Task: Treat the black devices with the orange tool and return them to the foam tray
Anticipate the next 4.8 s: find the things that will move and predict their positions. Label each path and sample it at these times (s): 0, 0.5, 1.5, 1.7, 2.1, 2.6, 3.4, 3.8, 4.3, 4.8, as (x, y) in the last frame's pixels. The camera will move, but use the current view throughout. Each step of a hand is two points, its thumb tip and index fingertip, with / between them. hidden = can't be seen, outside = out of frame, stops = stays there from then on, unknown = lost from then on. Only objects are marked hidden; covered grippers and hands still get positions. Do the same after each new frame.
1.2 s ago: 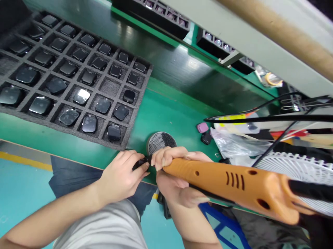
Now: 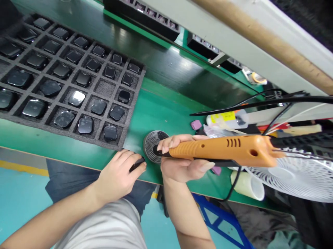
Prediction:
orange electric screwdriver: (216, 149) (234, 174) (217, 175) (219, 172) (214, 170) (217, 163) (218, 151) (229, 171) (216, 170) (211, 172)
right hand: (215, 166)/(195, 138) (237, 198)/(200, 154) (224, 201)/(185, 154) (242, 207)/(185, 153) (235, 201)/(183, 152) (226, 189)/(187, 149) (220, 167)/(193, 140) (234, 194)/(195, 152) (217, 193)/(184, 152) (203, 196)/(176, 151)

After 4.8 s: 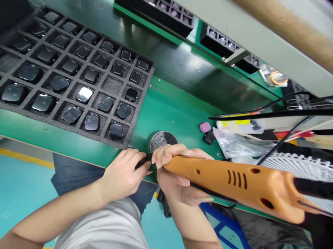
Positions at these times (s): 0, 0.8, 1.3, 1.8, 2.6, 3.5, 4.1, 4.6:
orange electric screwdriver: (226, 180) (233, 159) (253, 182) (252, 186) (252, 189) (254, 190) (260, 190) (261, 191)
black square device: (142, 162) (140, 163) (140, 163) (139, 162) (140, 159) (142, 159) (143, 162) (116, 91)
left hand: (148, 170)/(150, 164) (141, 171)/(149, 167) (145, 167)/(149, 165) (146, 168)/(149, 163) (145, 163)/(149, 160) (147, 164)/(148, 164) (146, 167)/(148, 159) (116, 87)/(119, 79)
right hand: (216, 205)/(186, 154) (236, 179)/(202, 145) (256, 202)/(213, 156) (273, 212)/(210, 159) (303, 227)/(211, 163) (308, 231)/(209, 165) (305, 227)/(215, 163) outside/(237, 170)

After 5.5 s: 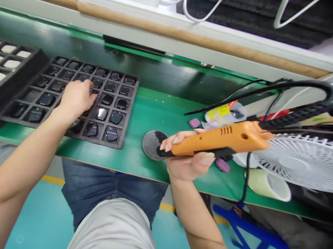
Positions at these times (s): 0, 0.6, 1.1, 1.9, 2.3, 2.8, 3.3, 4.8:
orange electric screwdriver: (216, 140) (201, 153) (184, 149) (174, 152) (199, 140) (192, 139) (192, 141) (182, 157)
black square device: (92, 93) (134, 161) stops
left hand: (96, 91)/(89, 85) (140, 167)/(143, 161) (140, 167)/(144, 162) (140, 166)/(144, 162) (139, 172)/(145, 163) (139, 172)/(145, 164) (141, 171)/(146, 164) (145, 169)/(145, 163)
right hand: (210, 153)/(197, 131) (203, 175)/(179, 140) (185, 168)/(167, 138) (172, 174)/(156, 141) (202, 153)/(184, 132) (194, 152)/(176, 134) (194, 154)/(176, 134) (192, 180)/(161, 145)

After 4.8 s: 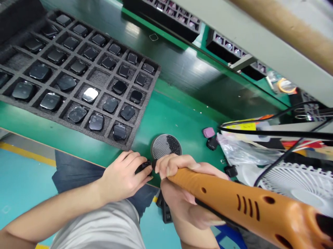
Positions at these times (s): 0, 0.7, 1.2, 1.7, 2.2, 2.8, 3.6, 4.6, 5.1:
orange electric screwdriver: (234, 203) (242, 170) (236, 170) (253, 198) (243, 193) (233, 196) (236, 168) (242, 191) (231, 189)
left hand: (150, 175)/(150, 168) (144, 173)/(149, 167) (142, 172)/(150, 167) (144, 172)/(151, 167) (144, 172)/(152, 167) (144, 171)/(152, 167) (147, 177)/(150, 166) (149, 174)/(150, 167) (149, 174)/(150, 166)
right hand: (250, 243)/(194, 170) (244, 191)/(211, 152) (240, 193)/(205, 152) (260, 229)/(208, 167) (254, 227)/(207, 166) (234, 225)/(195, 167) (237, 188)/(204, 150) (253, 224)/(199, 164) (231, 211)/(191, 162)

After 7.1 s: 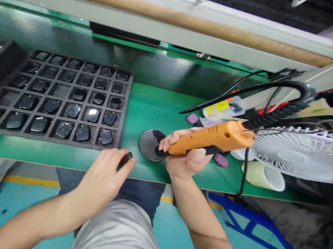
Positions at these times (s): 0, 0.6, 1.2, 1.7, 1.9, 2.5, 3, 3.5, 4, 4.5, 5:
orange electric screwdriver: (208, 139) (222, 149) (201, 159) (188, 161) (187, 162) (218, 144) (213, 143) (201, 162) (196, 163) (191, 161) (208, 142)
black square device: (124, 161) (135, 165) stops
left hand: (123, 166)/(133, 159) (139, 170)/(145, 166) (143, 171)/(145, 167) (144, 170)/(147, 167) (144, 171)/(147, 166) (141, 173)/(146, 165) (143, 174)/(146, 167) (146, 173)/(145, 166) (147, 173)/(145, 167) (147, 173)/(146, 166) (145, 172)/(143, 164)
right hand: (199, 148)/(193, 132) (220, 164)/(202, 137) (205, 191)/(183, 145) (186, 183)/(169, 147) (186, 188)/(166, 148) (215, 154)/(199, 135) (214, 157)/(197, 135) (209, 184)/(178, 148) (200, 188)/(175, 149) (198, 187)/(170, 148) (207, 153)/(190, 134)

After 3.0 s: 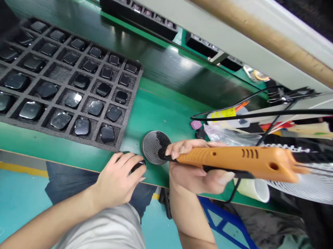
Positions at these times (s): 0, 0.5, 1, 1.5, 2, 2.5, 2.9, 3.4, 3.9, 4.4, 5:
orange electric screwdriver: (234, 159) (227, 183) (220, 182) (215, 180) (228, 157) (252, 176) (227, 179) (221, 183) (213, 186) (230, 160) (222, 155)
right hand: (235, 175)/(214, 147) (238, 211)/(197, 161) (224, 213)/(193, 161) (223, 212)/(186, 159) (229, 170)/(205, 143) (258, 195)/(219, 153) (237, 207)/(196, 159) (225, 209)/(192, 160) (218, 222)/(182, 161) (228, 172)/(204, 144) (222, 167)/(200, 142)

